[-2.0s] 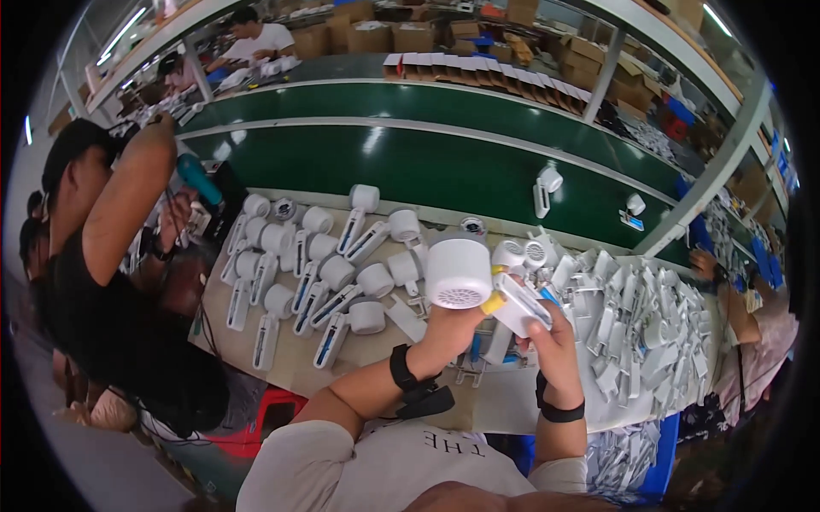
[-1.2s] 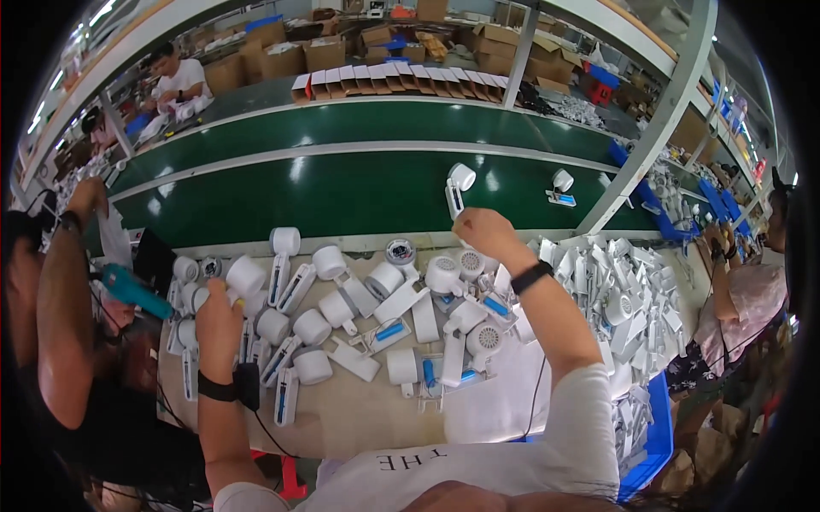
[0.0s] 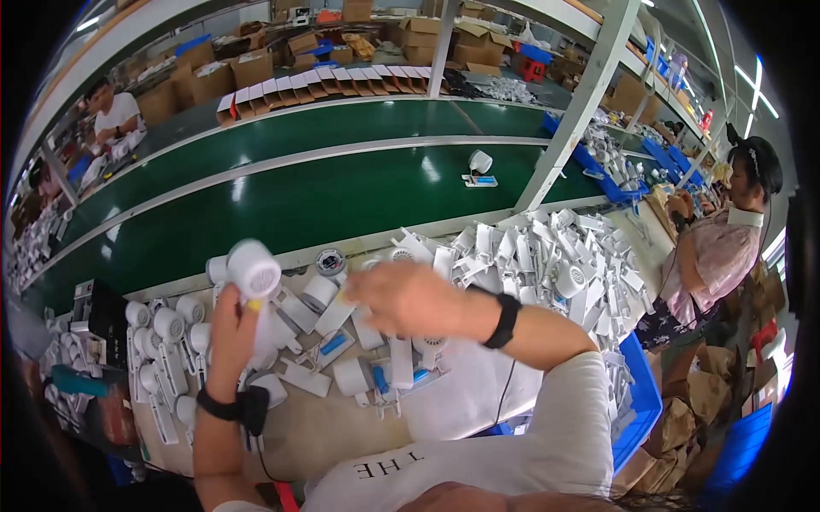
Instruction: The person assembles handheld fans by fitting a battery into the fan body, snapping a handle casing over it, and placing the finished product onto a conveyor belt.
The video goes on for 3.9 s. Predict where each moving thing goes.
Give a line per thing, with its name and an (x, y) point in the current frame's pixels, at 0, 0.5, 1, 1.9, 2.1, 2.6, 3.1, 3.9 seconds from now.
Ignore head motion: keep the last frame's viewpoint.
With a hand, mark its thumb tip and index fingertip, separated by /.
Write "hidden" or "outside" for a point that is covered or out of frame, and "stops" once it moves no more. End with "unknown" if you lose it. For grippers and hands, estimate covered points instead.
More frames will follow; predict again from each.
white handheld fan: (254, 282) (170, 325) (155, 355) stops
white handheld fan: (479, 169) (475, 167) (399, 197) (369, 352) (382, 346) stops
left hand: (254, 303)/(252, 289) (190, 359)/(177, 328) (333, 305)/(330, 270) (343, 327)/(368, 322) (377, 348)/(384, 341) (379, 355)/(384, 341) (382, 353)/(384, 340) (385, 363)/(376, 340)
right hand: (375, 313)/(360, 292) (474, 184)/(465, 174) (417, 213)/(412, 186) (419, 356)/(416, 302) (426, 350)/(429, 300) (428, 355)/(427, 296) (427, 354)/(429, 297) (437, 354)/(415, 305)

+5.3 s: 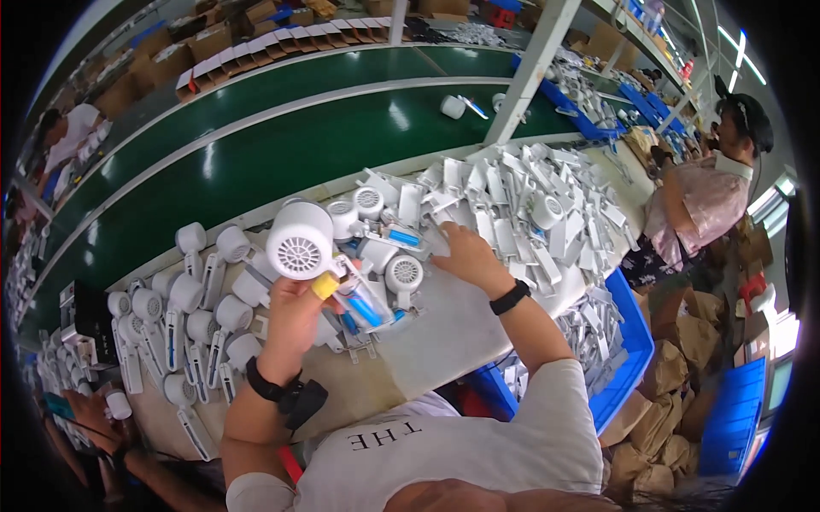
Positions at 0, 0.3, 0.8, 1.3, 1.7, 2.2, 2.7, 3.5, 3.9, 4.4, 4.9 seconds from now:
white handheld fan: (323, 261) (317, 261) (319, 269) (311, 290) (296, 308) (310, 292) (140, 302) hidden hidden hidden hidden
white handheld fan: (299, 223) (299, 223) (299, 223) (299, 223) (299, 223) (299, 223) (299, 223) (306, 233) (330, 279) (370, 262) (381, 257)
white plastic handle cover: hidden (449, 231) (466, 255) (359, 296) (352, 305) (351, 318) hidden hidden hidden hidden hidden
left hand: (328, 276)/(333, 255) (325, 276)/(332, 252) (338, 286)/(326, 257) (329, 299)/(316, 275) (323, 309)/(311, 278) (331, 310)/(317, 276) (142, 318)/(129, 305) (308, 256)/(288, 214) (314, 255)/(324, 236) (321, 267)/(336, 262) (344, 285)/(348, 276)
right hand: (438, 260)/(444, 228) (450, 266)/(447, 225) (461, 241)/(447, 235) (364, 306)/(344, 274) (365, 308)/(367, 262) (364, 334)/(376, 315) (359, 299)/(345, 282) (312, 230)/(299, 208) (351, 264)/(337, 197) (395, 271)/(400, 212) (396, 267)/(397, 228)

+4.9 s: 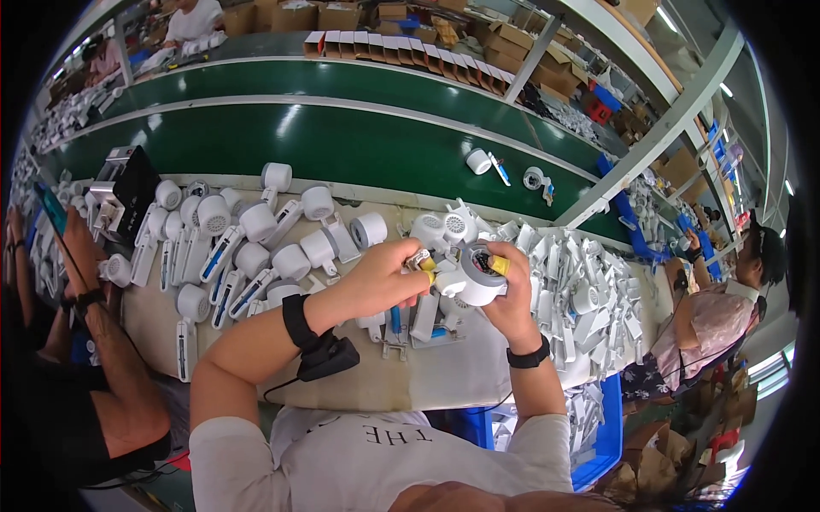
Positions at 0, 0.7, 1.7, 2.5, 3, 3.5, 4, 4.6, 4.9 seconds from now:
white handheld fan: (455, 274) (438, 278) (383, 251) (393, 263) (372, 273) (399, 271) (316, 260) (153, 260) hidden
white handheld fan: (486, 164) (486, 164) (486, 164) (486, 164) (486, 164) (486, 164) (486, 164) (417, 148) (412, 136)
white plastic handle cover: hidden hidden (509, 318) (467, 295) (417, 294) (438, 301) (337, 303) hidden hidden
left hand: (424, 281)/(428, 276) (418, 300)/(415, 279) (391, 261)/(401, 249) (399, 275)/(407, 262) (391, 285)/(389, 262) (412, 286)/(408, 259) (309, 275)/(308, 245) (147, 270)/(140, 256) (316, 188)/(335, 193)
right hand: (464, 287)/(489, 254) (455, 299)/(454, 247) (508, 326)/(523, 302) (474, 325)/(481, 293) (424, 314)/(428, 284) (455, 310)/(443, 298) (396, 329)/(403, 317) (424, 168)/(435, 154) (419, 160)/(424, 143)

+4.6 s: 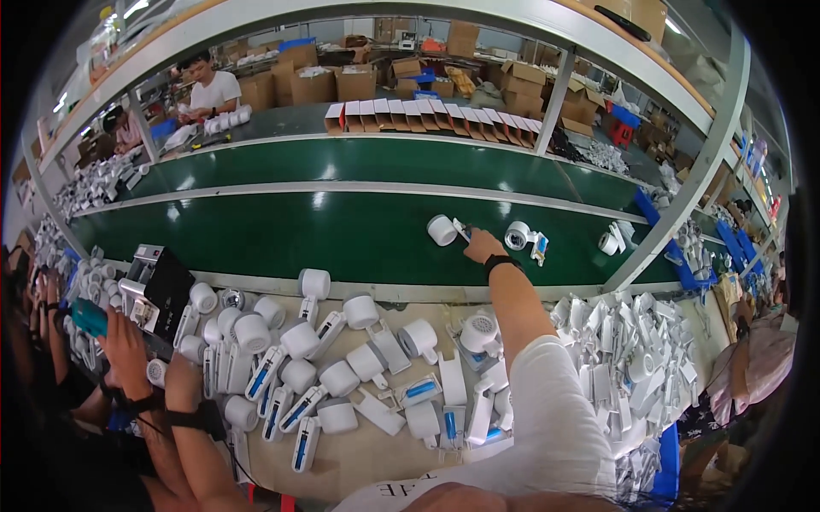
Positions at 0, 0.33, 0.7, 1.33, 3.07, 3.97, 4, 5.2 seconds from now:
white handheld fan: (451, 230) (453, 234) (462, 361) (491, 402) (434, 384) (444, 366) (445, 369) (412, 377)
white plastic handle cover: hidden hidden hidden hidden (562, 391) (487, 399) (487, 401) (442, 429)
left hand: (185, 365)/(177, 351) (349, 306)/(371, 304) (451, 348)/(463, 340) (472, 414)/(484, 406) (438, 407)/(454, 401) (457, 387)/(463, 368) (456, 388)/(461, 369) (422, 418)/(422, 381)
right hand: (461, 245)/(470, 227) (456, 252)/(459, 231) (480, 390)/(481, 364) (515, 409)/(543, 383) (553, 393)/(553, 380) (482, 419)/(497, 377) (479, 416)/(496, 375) (438, 452)/(470, 432)

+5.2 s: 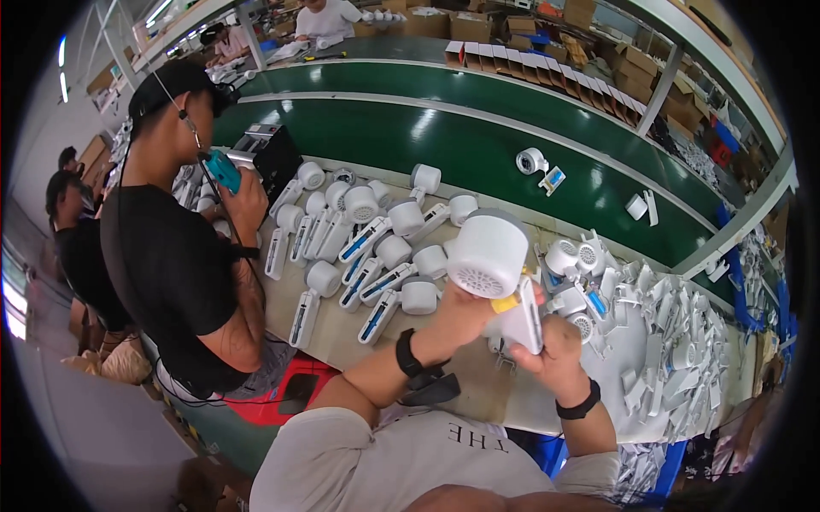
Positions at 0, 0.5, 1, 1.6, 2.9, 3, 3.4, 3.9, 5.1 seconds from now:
white handheld fan: (501, 275) (286, 209) hidden hidden hidden hidden hidden hidden hidden
white handheld fan: (541, 169) (527, 173) (511, 173) (534, 198) (556, 303) (554, 304) (561, 310) (532, 330) (528, 295)
left hand: (510, 299)/(519, 265) (279, 220)/(269, 197) (383, 217)/(382, 185) (538, 217)/(534, 200) (536, 313)/(538, 306) (533, 317)/(535, 310) (535, 329)/(545, 307) (516, 355)/(522, 337) (538, 309)/(546, 294)
right hand: (505, 351)/(537, 341) (538, 196)/(544, 188) (511, 190)/(521, 184) (539, 217)/(540, 201) (587, 318)/(604, 291) (588, 320)/(601, 291) (588, 329)/(589, 280) (558, 341)/(553, 307) (602, 371)/(616, 357)

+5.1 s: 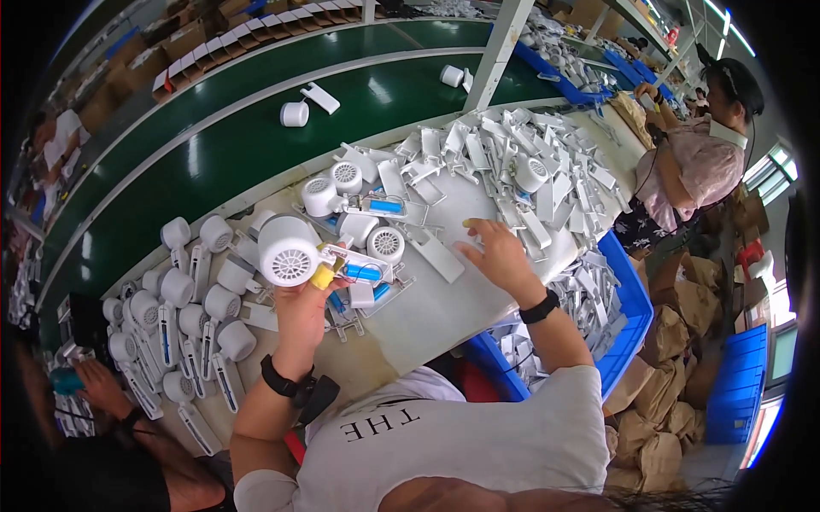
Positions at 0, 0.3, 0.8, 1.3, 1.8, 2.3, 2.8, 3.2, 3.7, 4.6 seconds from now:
white handheld fan: (314, 259) (319, 258) (295, 274) (253, 276) (200, 310) (193, 303) (190, 313) (188, 323) stops
white handheld fan: (307, 108) (307, 108) (307, 108) (307, 108) (307, 108) (264, 120) (232, 129) (235, 315) (276, 350) (310, 289)
white plastic handle cover: (437, 255) (465, 236) (328, 269) (310, 284) (250, 316) hidden hidden hidden hidden hidden
left hand: (326, 267)/(327, 245) (331, 268)/(332, 244) (320, 276)/(308, 258) (277, 281)/(257, 251) (220, 308)/(212, 280) (203, 328)/(190, 319) (194, 271)/(213, 260) (267, 234)/(295, 232) (293, 291)/(310, 277) (333, 296)/(331, 282)
right hand: (462, 253)/(465, 230) (450, 256)/(457, 222) (357, 288)/(338, 249) (338, 284)/(349, 276) (278, 331)/(298, 301) (292, 130)/(298, 105) (261, 120)/(263, 111) (313, 311)/(305, 304) (355, 330)/(318, 247) (383, 265)/(360, 238)

